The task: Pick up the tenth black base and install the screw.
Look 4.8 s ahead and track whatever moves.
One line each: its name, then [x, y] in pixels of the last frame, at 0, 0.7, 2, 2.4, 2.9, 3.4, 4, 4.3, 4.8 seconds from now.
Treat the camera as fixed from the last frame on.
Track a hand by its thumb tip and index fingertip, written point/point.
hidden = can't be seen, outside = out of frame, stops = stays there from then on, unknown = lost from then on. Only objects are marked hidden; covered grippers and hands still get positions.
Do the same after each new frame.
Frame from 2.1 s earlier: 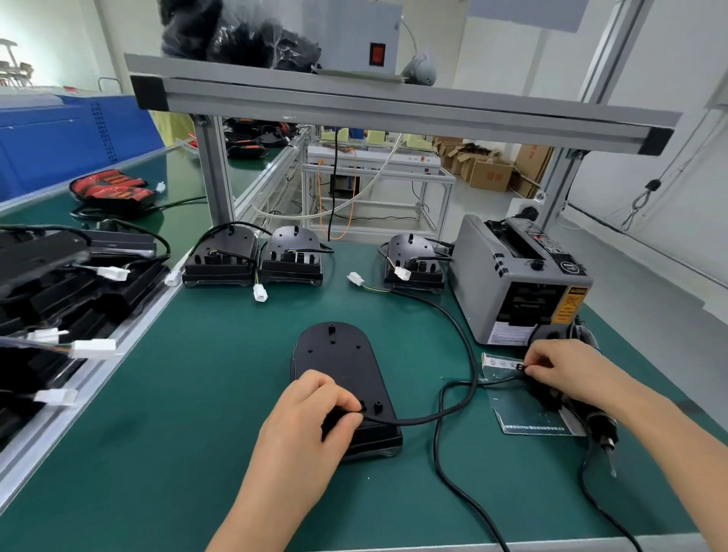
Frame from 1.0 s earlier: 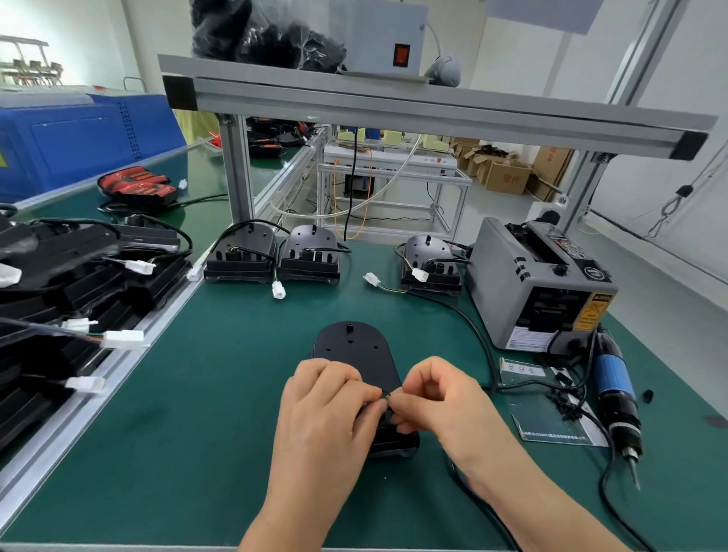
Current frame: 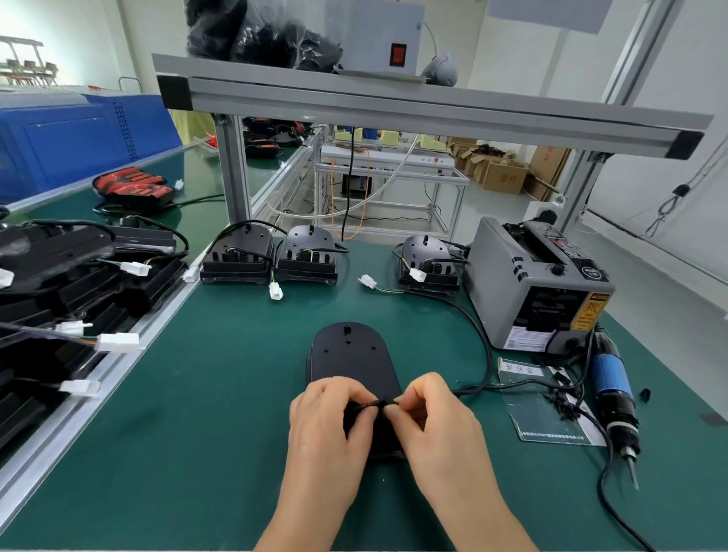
left hand: [370, 409]/[376, 407] [370, 412]/[374, 401] [373, 390]/[379, 402] [371, 399]/[379, 419] [370, 400]/[373, 418] [373, 399]/[376, 418] [373, 400]/[374, 423] [373, 399]/[375, 419] [372, 399]/[381, 416]
right hand: [385, 402]/[406, 409] [379, 406]/[385, 392] [381, 402]/[383, 404] [382, 411]/[385, 414] [553, 395]/[552, 393] [552, 386]/[544, 388] [520, 384]/[528, 384] [527, 377]/[528, 380] [386, 404]/[385, 404]

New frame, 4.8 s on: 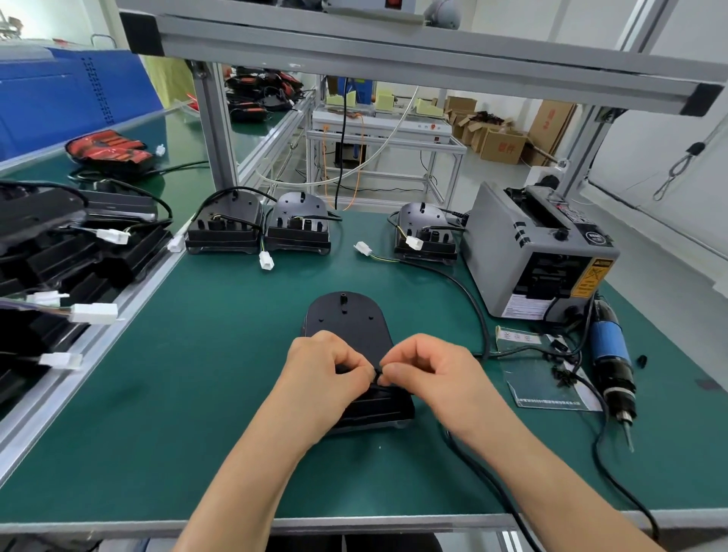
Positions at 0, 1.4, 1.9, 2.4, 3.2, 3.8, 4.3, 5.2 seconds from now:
small black cable clamp: [377, 373] [365, 380] [363, 380] [367, 378] [373, 374] hidden hidden hidden
left hand: [367, 368]/[377, 385] [359, 386]/[371, 384] [359, 386]/[359, 383] [367, 372]/[362, 377] [369, 385]/[369, 386] [361, 372]/[364, 378] [360, 425]/[358, 410] [346, 420]/[347, 412]
right hand: [382, 373]/[381, 373] [364, 367]/[379, 373] [363, 368]/[382, 369] [361, 368]/[384, 369] [374, 371]/[370, 371] [363, 375]/[370, 370] [358, 373]/[364, 368] [364, 371]/[368, 369]

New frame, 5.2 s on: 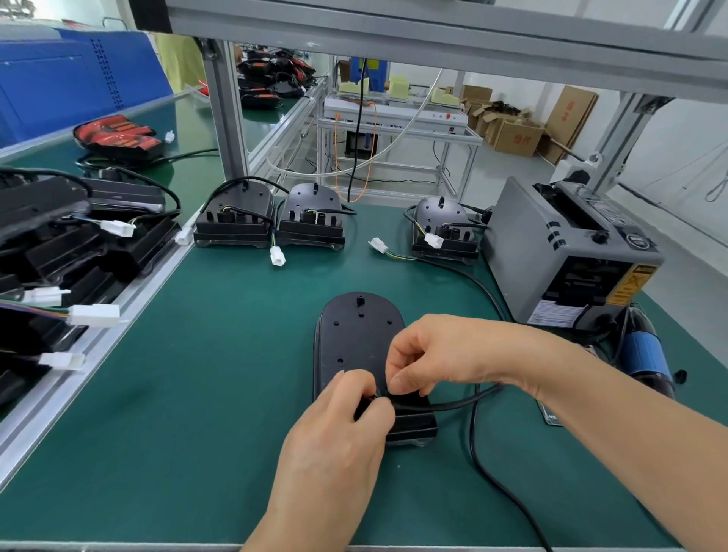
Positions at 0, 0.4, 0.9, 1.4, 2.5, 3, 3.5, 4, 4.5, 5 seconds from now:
left hand: [363, 436]/[366, 430] [366, 431]/[367, 430] [361, 436]/[370, 427] [368, 419]/[378, 414] [373, 412]/[376, 416] [356, 435]/[371, 429] [358, 434]/[375, 427] [373, 425]/[383, 422] [369, 428]/[381, 427] [372, 412]/[380, 423]
right hand: [384, 384]/[389, 383] [378, 380]/[388, 383] [393, 396]/[399, 388] [392, 393]/[401, 389] [379, 384]/[386, 378] [380, 386]/[388, 380] [382, 384]/[387, 383] [383, 384]/[389, 382] [383, 383]/[390, 382] [392, 381]/[379, 378]

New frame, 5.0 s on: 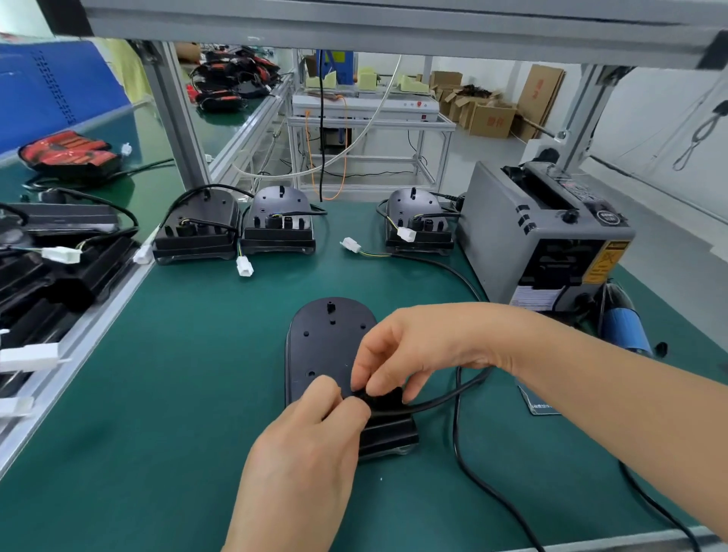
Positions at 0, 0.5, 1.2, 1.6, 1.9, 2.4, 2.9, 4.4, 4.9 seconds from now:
left hand: [345, 428]/[354, 439] [341, 430]/[353, 441] [359, 413]/[361, 423] [357, 423]/[360, 423] [356, 423]/[356, 422] [359, 431]/[362, 427] [369, 431]/[372, 430] unknown
right hand: [366, 391]/[352, 389] [358, 395]/[356, 395] [358, 399]/[362, 396] [365, 401]/[364, 393] [367, 403]/[367, 394] [352, 399]/[359, 396] [351, 395]/[358, 394] [352, 397]/[361, 397] [357, 394]/[365, 393]

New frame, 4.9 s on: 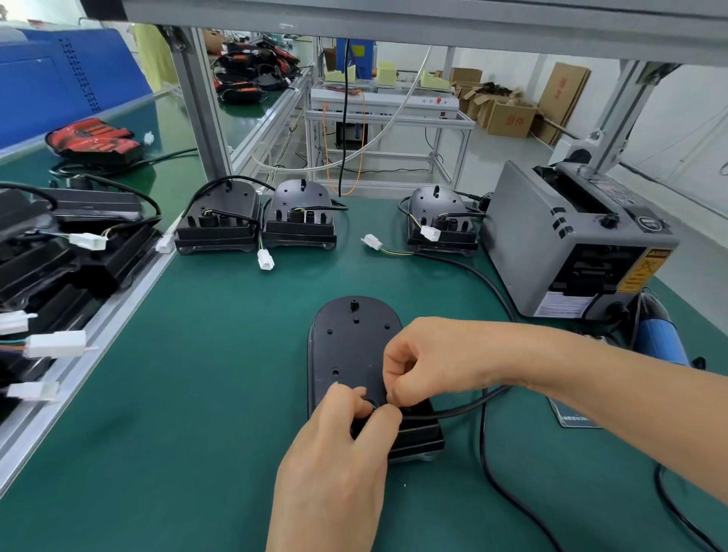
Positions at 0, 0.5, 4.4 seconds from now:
blue and black electric screwdriver: [660, 341] [660, 341] [484, 210]
right hand: [384, 397]/[391, 395] [386, 403]/[383, 399] [461, 184]/[457, 191]

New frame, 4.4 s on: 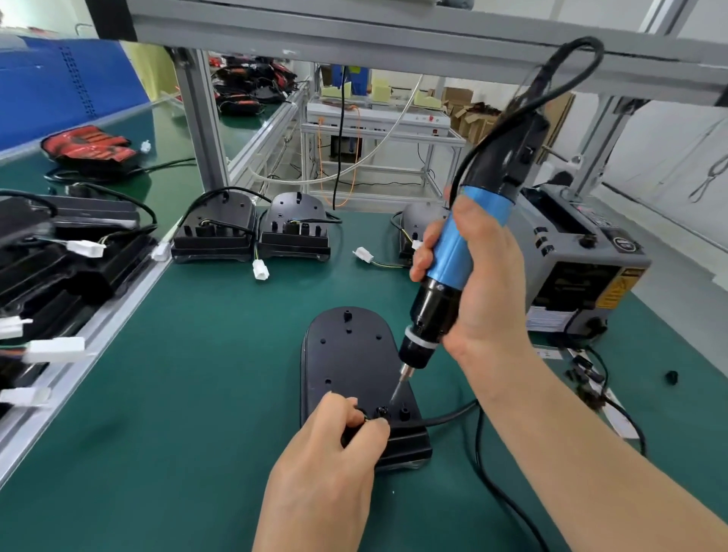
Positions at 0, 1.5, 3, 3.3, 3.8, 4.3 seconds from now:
blue and black electric screwdriver: [468, 233] [412, 245] [599, 225] outside [663, 372] [650, 378]
left hand: [389, 443]/[400, 428] [354, 465]/[378, 442] [366, 477]/[389, 421] [378, 461]/[391, 419] [373, 452]/[398, 404] [368, 460]/[397, 405]
right hand: [449, 206]/[445, 212] [382, 223]/[372, 216] [576, 173]/[565, 187] [706, 245]/[698, 262] [624, 336]/[651, 362] [619, 346]/[661, 350]

